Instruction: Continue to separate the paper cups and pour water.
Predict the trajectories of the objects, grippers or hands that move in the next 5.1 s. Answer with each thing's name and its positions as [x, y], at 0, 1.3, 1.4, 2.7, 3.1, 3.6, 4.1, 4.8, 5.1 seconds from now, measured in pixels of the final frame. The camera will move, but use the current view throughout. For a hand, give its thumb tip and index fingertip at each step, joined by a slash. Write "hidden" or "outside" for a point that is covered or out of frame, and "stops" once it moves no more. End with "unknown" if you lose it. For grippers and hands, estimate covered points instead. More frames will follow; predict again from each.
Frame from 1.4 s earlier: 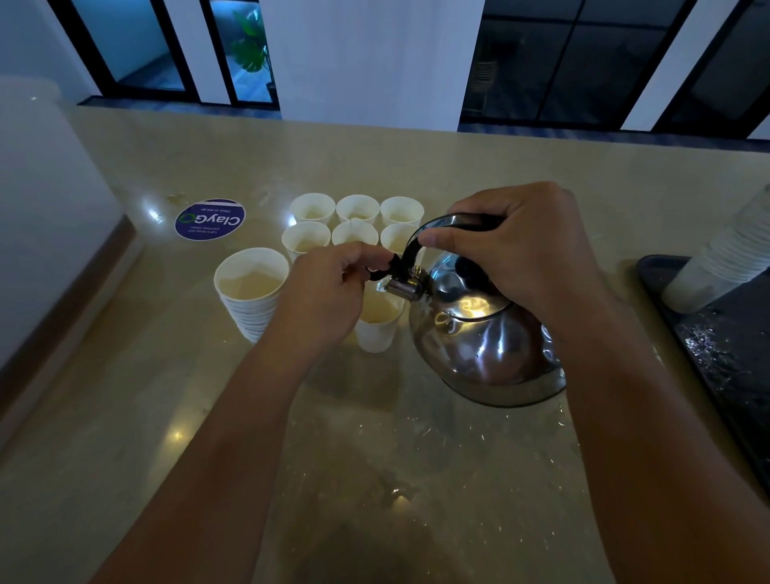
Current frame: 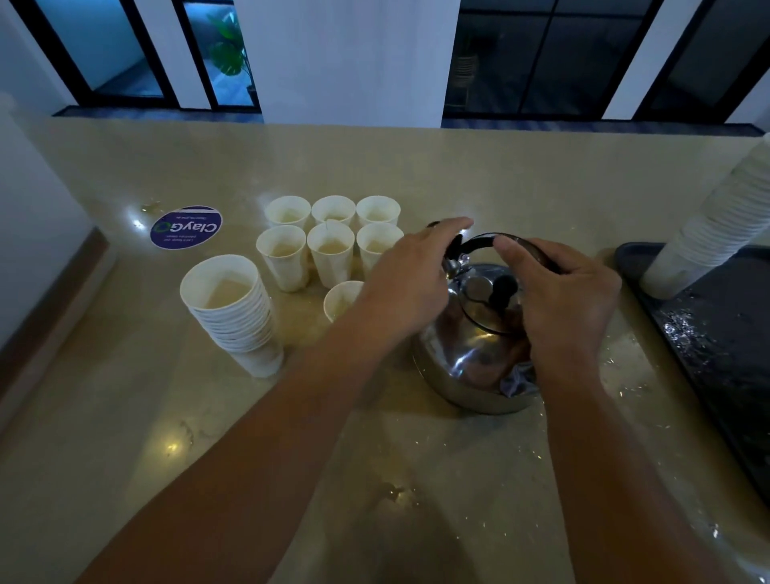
short stack of white paper cups: [232, 313] [228, 311] [227, 309] [220, 323] [224, 325] [225, 336] [215, 334] stops
white paper cup: [342, 303] [342, 315] [339, 311] [273, 289] stops
white paper cup: hidden hidden hidden [198, 304] [204, 309] [194, 272] [353, 328] [371, 339] [371, 339]
left hand: [430, 268]/[467, 213] [282, 342]/[189, 318] [284, 341]/[196, 306] [282, 340]/[192, 295] [284, 344]/[198, 300] [281, 343]/[198, 296] [317, 384]/[287, 353] [412, 289]/[427, 272] [445, 246]/[461, 230]
right hand: [505, 232]/[516, 235] [364, 290]/[357, 283] [362, 292]/[349, 288] [247, 295]/[275, 321] [247, 282]/[286, 297] [276, 247]/[304, 272] [388, 315]/[392, 328] [506, 249]/[539, 243] [538, 242]/[528, 256]

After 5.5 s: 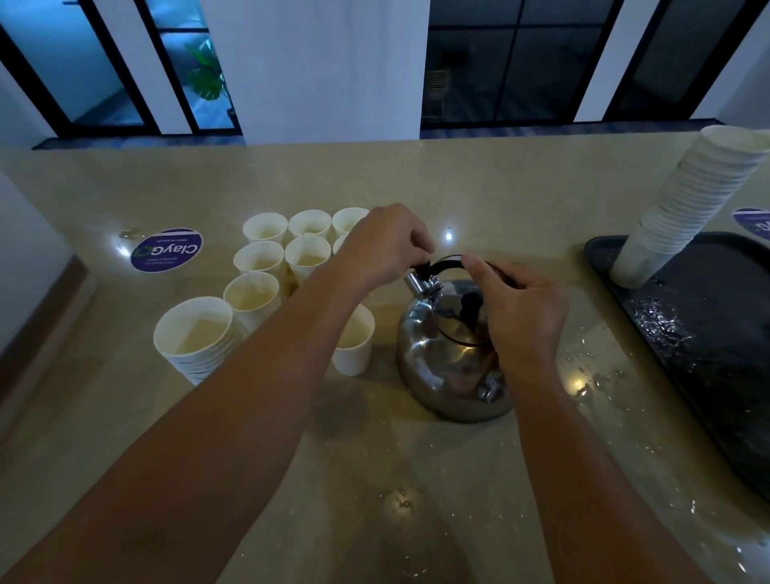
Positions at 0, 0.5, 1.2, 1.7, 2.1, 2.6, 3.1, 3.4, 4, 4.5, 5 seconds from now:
steel kettle with black handle: [457, 343] [451, 338] [439, 331] [437, 331] [442, 342] [467, 342] [434, 325] stops
white paper cup: [354, 341] [354, 341] [354, 341] [354, 341] [354, 341] [354, 341] [354, 341] [337, 336] [322, 311] [300, 293] [289, 296]
left hand: [426, 254]/[434, 248] [382, 262]/[387, 249] [361, 280]/[366, 258] [361, 280]/[369, 259] [381, 262]/[382, 250] [441, 271]/[456, 255] [391, 319]/[392, 317] [356, 365]/[329, 353] [337, 348]/[315, 323] [321, 330]/[294, 306] [262, 404]/[221, 374]
right hand: [468, 251]/[474, 259] [423, 228]/[435, 234] [368, 233]/[391, 232] [366, 234]/[387, 234] [411, 229]/[425, 234] [491, 238]/[500, 252] [477, 246]/[490, 226] [365, 313]/[366, 303] [347, 298]/[345, 291] [327, 280]/[328, 276] [257, 268]/[280, 306]

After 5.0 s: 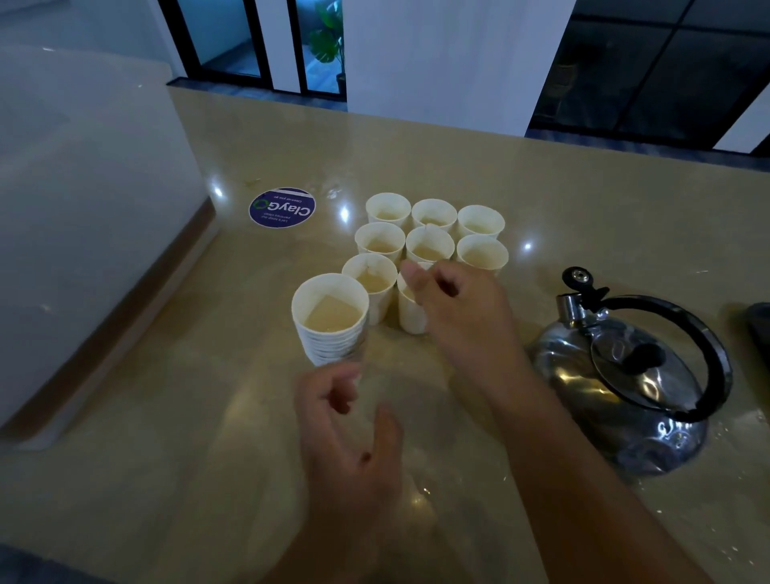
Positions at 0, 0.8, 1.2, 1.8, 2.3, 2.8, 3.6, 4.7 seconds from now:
steel kettle with black handle: [626, 385] [626, 385] [626, 385] [626, 385] [626, 385] [638, 406] [631, 361] [627, 348]
short stack of white paper cups: [331, 323] [381, 339] [356, 321] [372, 329] stops
white paper cup: hidden [393, 308] [535, 261] [480, 312] [490, 305] stops
left hand: [390, 409]/[363, 369] [415, 356]/[380, 289] [392, 350]/[315, 277] [506, 370]/[486, 323] [520, 370]/[518, 322] [613, 320]/[618, 274] [504, 238]/[541, 232] [480, 241]/[528, 238]
right hand: [407, 259]/[416, 304] [423, 303]/[437, 339] [581, 259]/[576, 293] [515, 308]/[507, 324] [614, 246]/[602, 268] [681, 305]/[680, 312] [598, 221]/[597, 224] [569, 209]/[572, 211]

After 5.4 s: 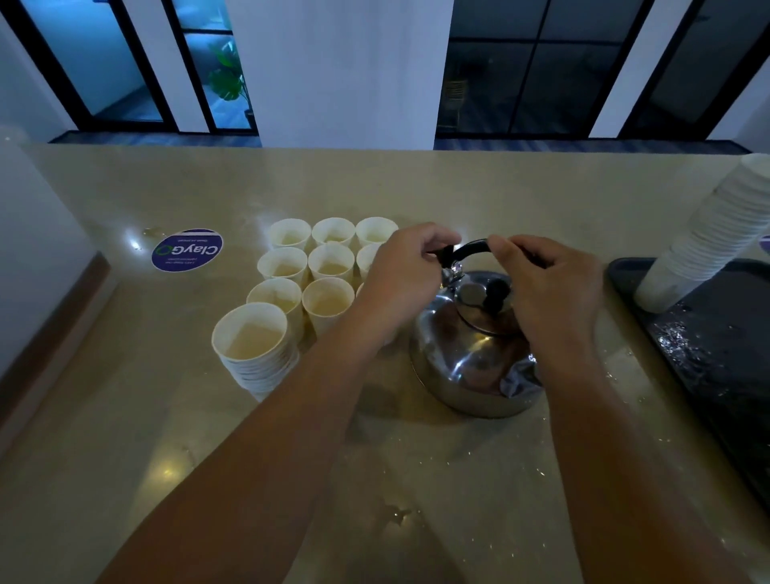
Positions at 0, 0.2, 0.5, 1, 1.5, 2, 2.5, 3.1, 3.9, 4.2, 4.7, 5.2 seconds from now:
steel kettle with black handle: [479, 337] [488, 345] [495, 352] [499, 345] [499, 345] [499, 345] [499, 345] [499, 345] [499, 345] [507, 355] [482, 372] [405, 374]
short stack of white paper cups: [256, 348] [256, 348] [256, 348] [256, 348] [244, 350] [249, 362] [168, 364] [160, 365] [156, 392] stops
white paper cup: hidden hidden hidden hidden [243, 333] [250, 343] [278, 292] [267, 358] stops
left hand: [432, 265]/[460, 240] [456, 276]/[487, 257] [470, 283]/[494, 259] [338, 384]/[354, 349] [305, 356]/[201, 317] [305, 362]/[229, 320] [231, 365]/[136, 339] [218, 364]/[109, 335] [456, 335]/[459, 299] [480, 339]/[487, 313] [436, 317]/[442, 284] [328, 257]/[333, 238]
right hand: [499, 231]/[498, 238] [519, 252]/[513, 260] [528, 260]/[526, 266] [380, 282]/[384, 315] [257, 309]/[286, 333] [279, 318]/[292, 343] [317, 275]/[336, 304] [288, 331]/[297, 357] [526, 260]/[545, 257] [527, 276]/[535, 273] [490, 267]/[499, 269] [375, 240]/[388, 236]

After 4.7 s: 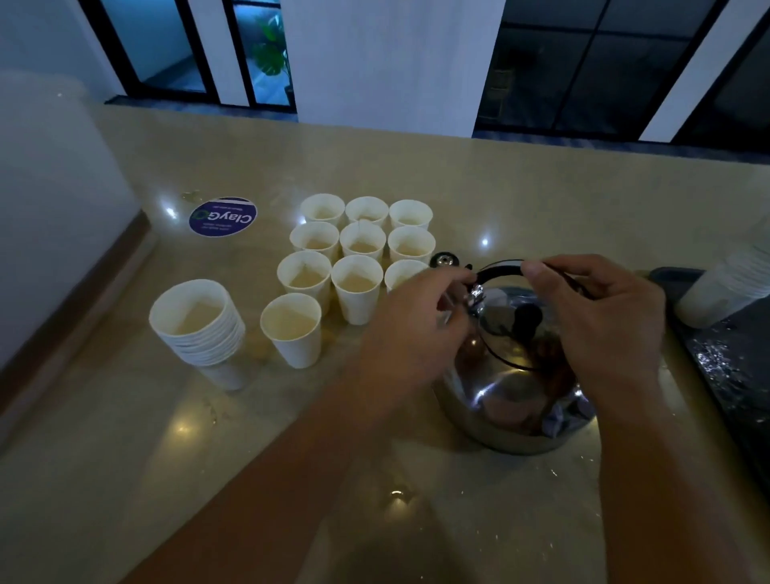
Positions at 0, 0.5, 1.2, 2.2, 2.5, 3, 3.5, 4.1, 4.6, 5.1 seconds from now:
steel kettle with black handle: [511, 361] [433, 352] [366, 344] [365, 340] [366, 338] [359, 331] [540, 311] [539, 335] [491, 342] [491, 342]
left hand: [467, 303]/[476, 270] [366, 229]/[373, 210] [290, 247]/[289, 223] [288, 242]/[286, 230] [285, 238]/[288, 230] [311, 218]/[321, 202] [506, 237]/[533, 210] [518, 276]/[545, 260] [437, 291]/[453, 263] [195, 360]/[106, 326]
right hand: [532, 255]/[541, 259] [420, 212]/[432, 210] [297, 212]/[314, 214] [279, 218]/[304, 219] [281, 218]/[307, 217] [361, 178]/[376, 187] [595, 191]/[603, 189] [582, 253]/[583, 256] [490, 248]/[483, 221] [202, 273]/[249, 306]

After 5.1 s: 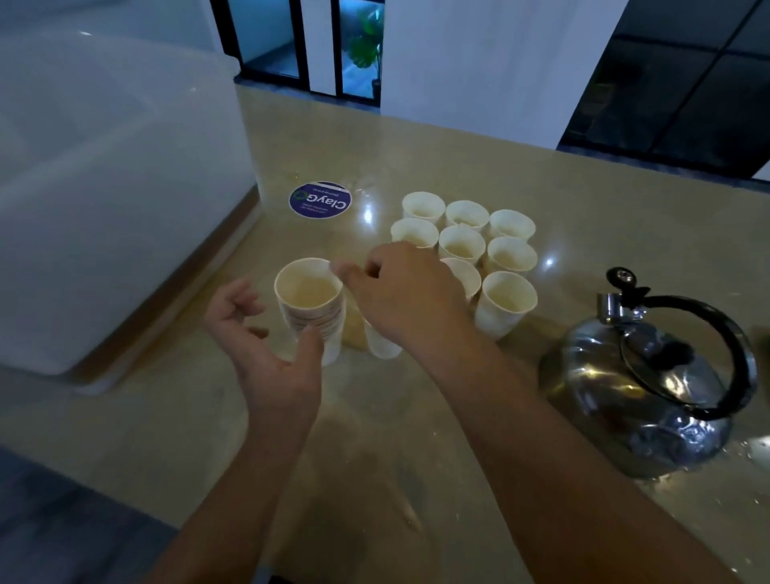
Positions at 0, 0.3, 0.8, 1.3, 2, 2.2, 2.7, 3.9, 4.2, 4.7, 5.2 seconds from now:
steel kettle with black handle: [644, 385] [644, 385] [644, 385] [644, 385] [644, 385] [644, 385] [644, 385] [658, 406] [684, 414] [641, 401] [594, 380]
white paper cup: hidden [308, 285] [319, 289] [399, 199] [447, 340] [440, 333] stops
left hand: [315, 333]/[250, 287] [360, 323]/[289, 268] [356, 325]/[296, 275] [350, 327]/[293, 275] [350, 325]/[297, 278] [351, 325]/[297, 276] [344, 316]/[278, 264] [614, 301]/[640, 288] [587, 261]/[615, 255] [512, 230]/[536, 226] [466, 226]/[489, 221]
right hand: [335, 253]/[369, 292] [333, 278]/[347, 290] [340, 276]/[354, 293] [452, 181]/[473, 229] [475, 328]/[481, 354] [468, 319]/[466, 339] [502, 295]/[502, 325] [702, 311]/[706, 313] [694, 275]/[692, 276] [607, 229]/[607, 233] [528, 205]/[534, 220]

